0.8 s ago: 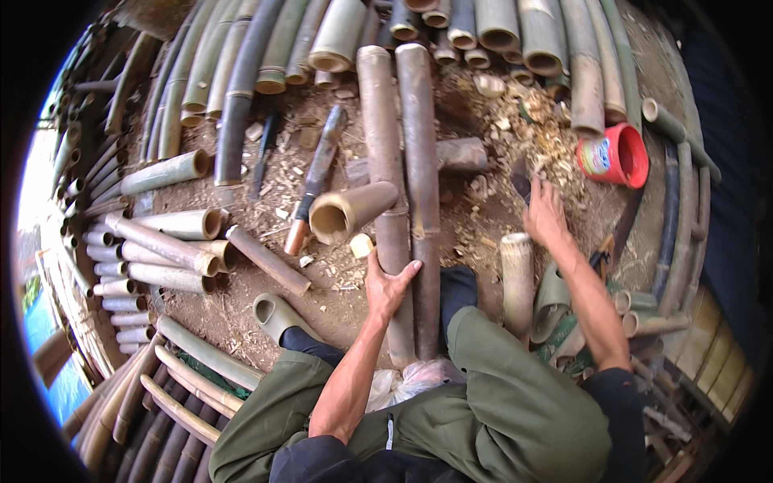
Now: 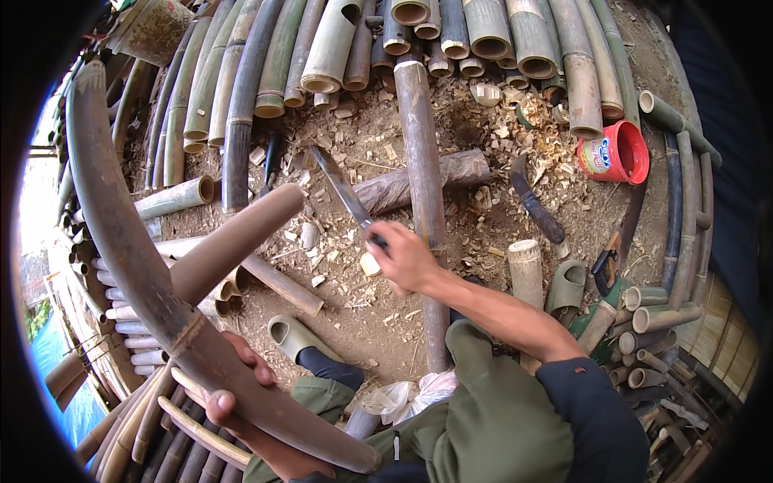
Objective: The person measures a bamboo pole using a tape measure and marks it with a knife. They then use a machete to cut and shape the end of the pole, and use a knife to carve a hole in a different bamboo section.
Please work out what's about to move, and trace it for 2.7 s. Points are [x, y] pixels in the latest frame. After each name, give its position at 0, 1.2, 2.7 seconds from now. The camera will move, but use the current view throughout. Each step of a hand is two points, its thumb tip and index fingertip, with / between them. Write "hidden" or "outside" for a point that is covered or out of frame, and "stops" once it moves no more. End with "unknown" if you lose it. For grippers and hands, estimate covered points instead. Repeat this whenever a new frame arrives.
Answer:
bamboo pole with a short side tube: [151, 290] [310, 240] [306, 132]
machete with an orange-brown handle: [351, 202] [522, 174] [643, 194]
left hand: [229, 393]/[240, 346] [349, 351]/[358, 306] [409, 229]/[383, 212]
right hand: [369, 249]/[373, 235] [538, 236]/[535, 213] [655, 217]/[653, 197]

